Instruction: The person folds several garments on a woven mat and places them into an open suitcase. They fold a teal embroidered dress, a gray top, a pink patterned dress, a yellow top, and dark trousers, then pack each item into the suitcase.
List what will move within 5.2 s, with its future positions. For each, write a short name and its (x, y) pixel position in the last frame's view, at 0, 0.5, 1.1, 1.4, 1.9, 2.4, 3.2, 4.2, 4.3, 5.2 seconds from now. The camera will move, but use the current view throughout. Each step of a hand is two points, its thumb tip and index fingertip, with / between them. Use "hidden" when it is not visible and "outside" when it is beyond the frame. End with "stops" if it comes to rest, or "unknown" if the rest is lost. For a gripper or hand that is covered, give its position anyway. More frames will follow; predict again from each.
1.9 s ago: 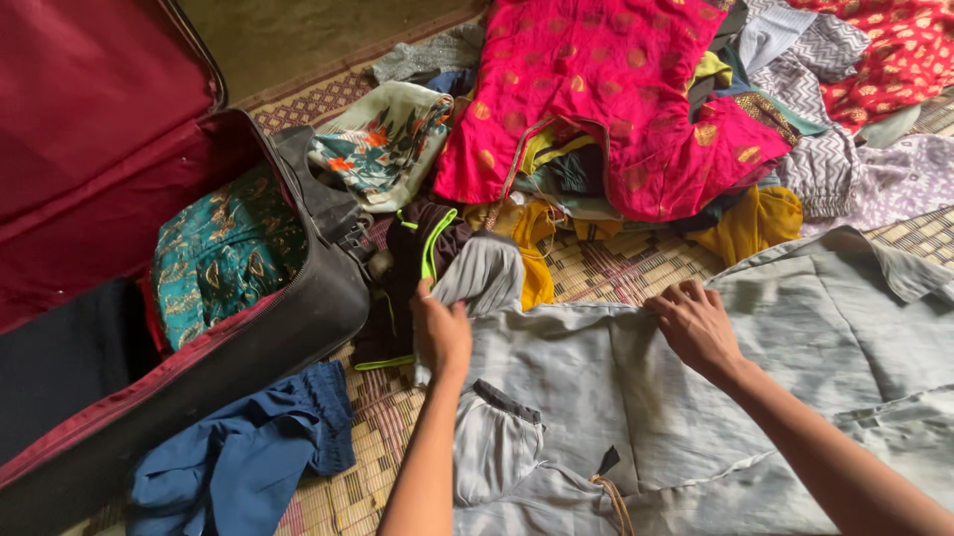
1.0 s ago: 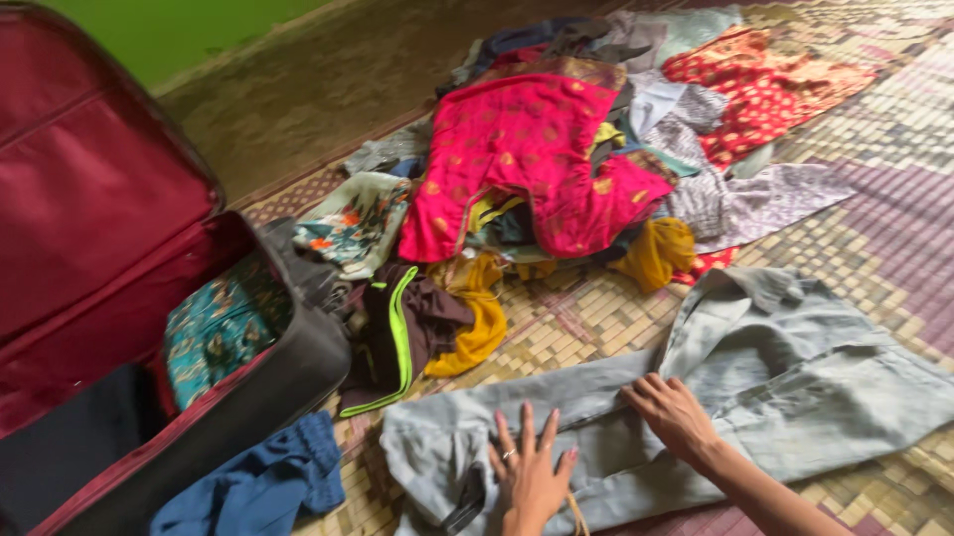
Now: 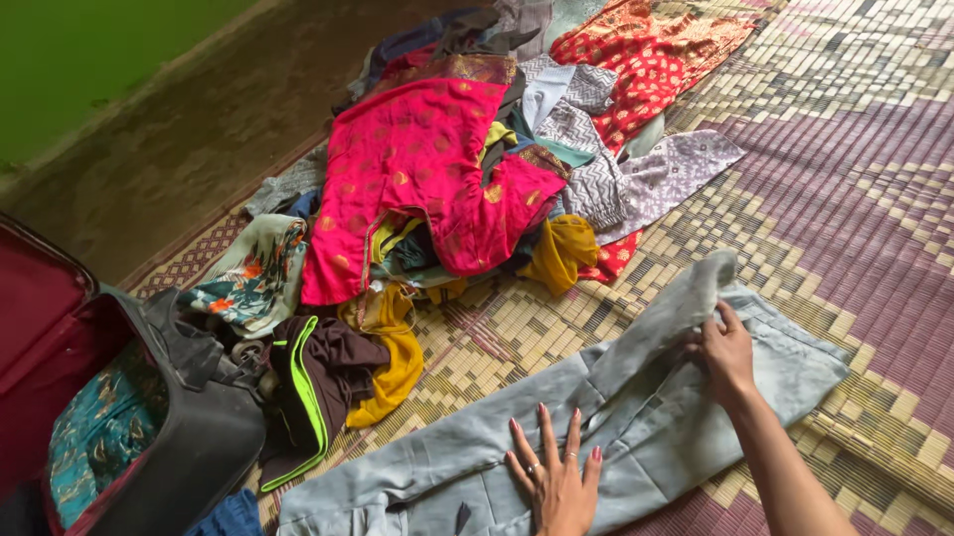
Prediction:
gray top: (581, 424) (593, 417) (577, 421) (581, 421) (571, 429) (544, 434) (477, 462) (468, 474) (484, 465) (406, 500)
left hand: (597, 451)/(576, 411) (602, 455)/(583, 415) (593, 451)/(587, 416) (600, 448)/(591, 414) (595, 464)/(585, 433) (627, 480)/(595, 430) (457, 471)/(456, 465) (513, 526)/(475, 484) (515, 526)/(481, 484) (358, 503)/(356, 492)
right hand: (706, 314)/(703, 300) (682, 310)/(692, 302) (660, 333)/(687, 304) (698, 299)/(725, 266) (754, 367)/(805, 347) (756, 341)/(773, 334) (494, 514)/(481, 486) (617, 415)/(638, 395) (624, 399)/(644, 380) (403, 523)/(406, 482)

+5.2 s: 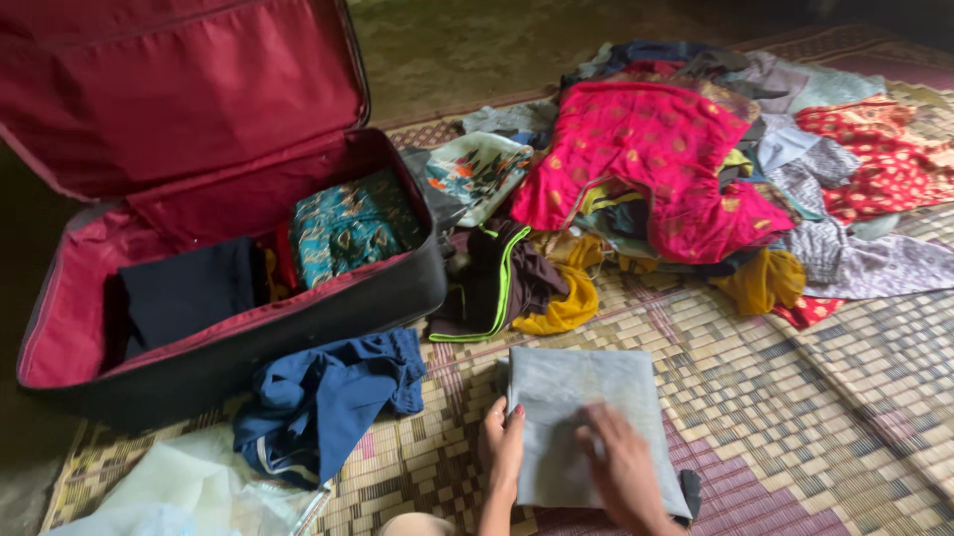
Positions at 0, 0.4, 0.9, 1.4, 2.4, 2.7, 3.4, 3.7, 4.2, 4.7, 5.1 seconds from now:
gray top: (584, 424) (580, 426) (585, 423) (610, 440) (373, 243) (314, 115) (359, 231) stops
pink dress with gold pattern: (653, 152) (653, 152) (653, 152) (653, 152) (653, 152) (653, 152) (653, 152) (653, 152) (653, 152) (643, 202) (621, 276)
left hand: (514, 409)/(506, 401) (532, 428)/(486, 424) (546, 465)/(493, 438) (554, 457)/(513, 413) (264, 220)/(280, 199) (237, 154)/(237, 110) (410, 309)/(368, 278) (531, 347)/(497, 310) (628, 321)/(601, 278) (639, 307)/(627, 310) (554, 372)/(546, 379)
right hand: (583, 439)/(590, 410) (586, 435)/(597, 393) (525, 400)/(515, 345) (561, 412)/(566, 389) (431, 181)/(428, 162) (409, 140)/(389, 104) (448, 292)/(436, 250) (537, 339)/(532, 298) (695, 303)/(685, 277) (658, 340)/(643, 326) (650, 370)/(647, 369)

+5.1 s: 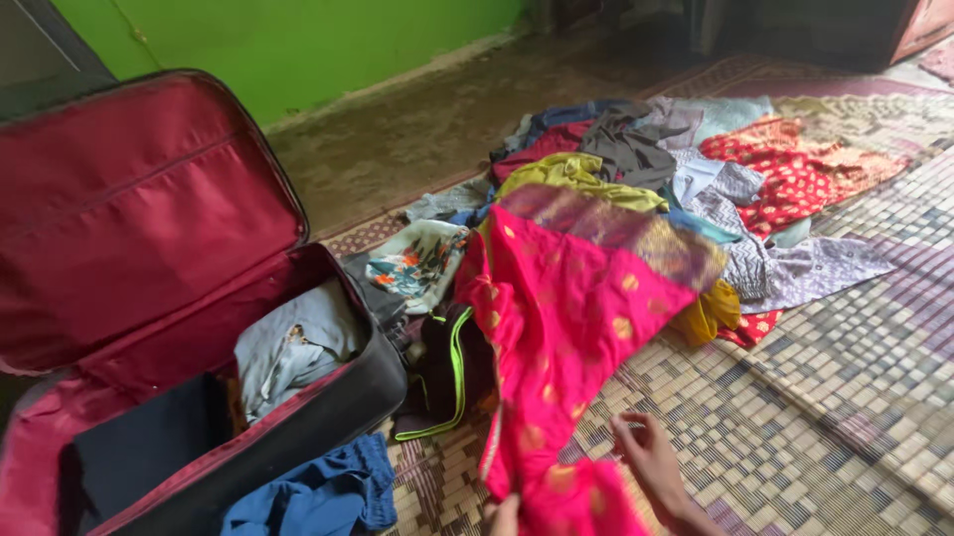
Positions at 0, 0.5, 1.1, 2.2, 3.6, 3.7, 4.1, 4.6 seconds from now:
pink dress with gold pattern: (574, 328) (569, 315) (598, 378) (705, 402) (711, 401) (705, 404) (711, 442) (706, 430)
left hand: (519, 449)/(519, 454) (534, 479)/(460, 422) (548, 495)/(550, 455) (510, 365)/(462, 350) outside/(524, 529) (524, 534)/(507, 497) (532, 522)/(505, 469) (515, 498)/(505, 469)
right hand: (614, 424)/(614, 421) (589, 361)/(580, 367) (682, 357)/(665, 359) outside (677, 502)/(647, 455) (637, 522)/(608, 474) outside (625, 401)/(614, 381)

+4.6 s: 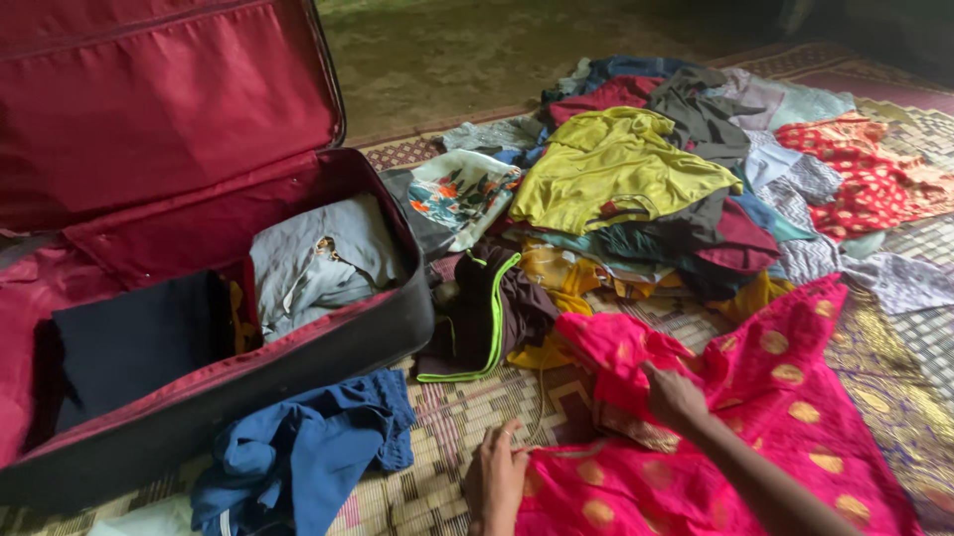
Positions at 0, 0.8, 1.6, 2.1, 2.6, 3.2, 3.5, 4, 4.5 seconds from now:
pink dress with gold pattern: (738, 432) (695, 387) (714, 423) (735, 436) (731, 421) (724, 418) (719, 419) stops
left hand: (520, 460)/(513, 429) (519, 453)/(504, 433) (494, 460)/(480, 434) outside/(646, 506) (592, 517)/(612, 497) (515, 489)/(522, 469) (565, 444)/(570, 403) outside/(811, 498) outside/(819, 502)
right hand: (650, 385)/(640, 363) (547, 344)/(555, 311) (669, 505)/(678, 456) outside/(691, 519) outside outside outside outside outside

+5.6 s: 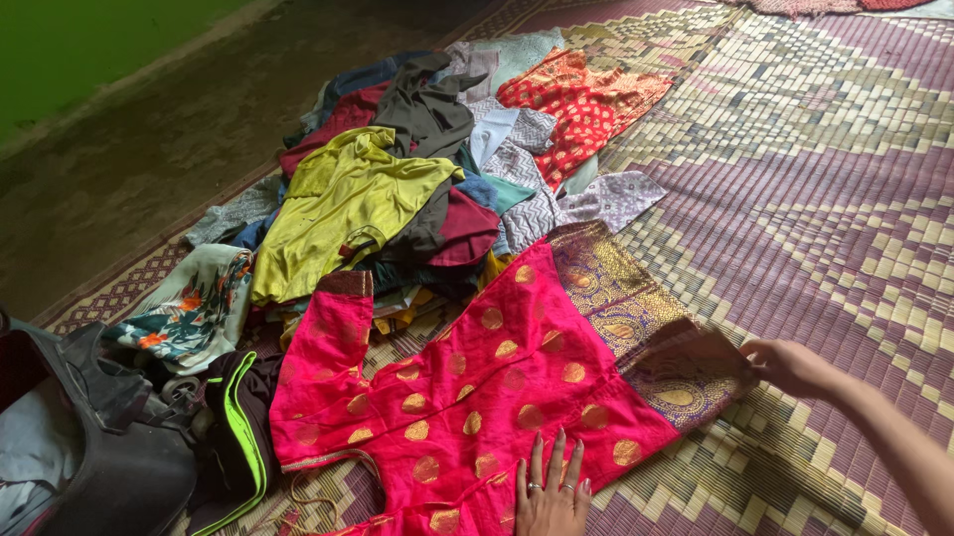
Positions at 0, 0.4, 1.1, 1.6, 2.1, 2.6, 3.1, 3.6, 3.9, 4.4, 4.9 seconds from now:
pink dress with gold pattern: (492, 395) (492, 393) (503, 396) (507, 391) (514, 382) (506, 378) (493, 379) (491, 385) (497, 386) (508, 430) (532, 420)
left hand: (586, 484)/(577, 442) (585, 482)/(576, 440) (581, 502)/(568, 455) outside/(318, 535) outside outside/(332, 514) outside/(310, 518) (293, 420)/(255, 392) (308, 378)/(267, 370) (277, 468)/(272, 459) (473, 462)/(452, 426)
right hand: (743, 371)/(739, 371) (759, 379)/(748, 370) (654, 396)/(683, 359) (572, 420)/(587, 379) outside/(447, 491) (375, 465)/(379, 466) (381, 515)/(366, 470) (445, 368)/(434, 349) (470, 324)/(468, 315) (514, 425)/(493, 405) (531, 427)/(507, 391)

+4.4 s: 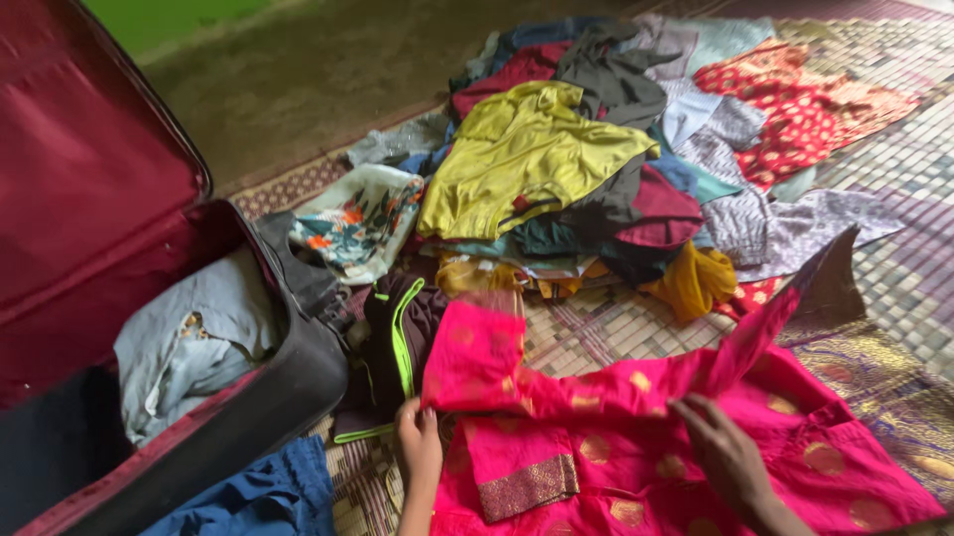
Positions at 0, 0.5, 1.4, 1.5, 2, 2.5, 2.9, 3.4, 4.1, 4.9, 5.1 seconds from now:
pink dress with gold pattern: (671, 432) (698, 429) (687, 427) (693, 427) (702, 435) (680, 425) (652, 442) (668, 434) (653, 447) (697, 449) (680, 451)
left hand: (429, 399)/(424, 389) (645, 455)/(634, 410) (624, 464)/(605, 424) (637, 479)/(623, 436) (634, 505)/(606, 455) (465, 444)/(420, 410) (447, 423)/(411, 400) (476, 489)/(466, 485) (442, 434)/(433, 408) (548, 506)/(526, 462) (594, 512)/(569, 458)
right hand: (690, 428)/(670, 401) (708, 436)/(689, 391) (837, 464)/(847, 419) (844, 462)/(844, 413) (795, 470)/(781, 412) (568, 404)/(569, 380) (531, 398)/(534, 389) (569, 466)/(566, 456) (498, 472)/(510, 420) (688, 495)/(691, 435) (790, 443)/(812, 410)

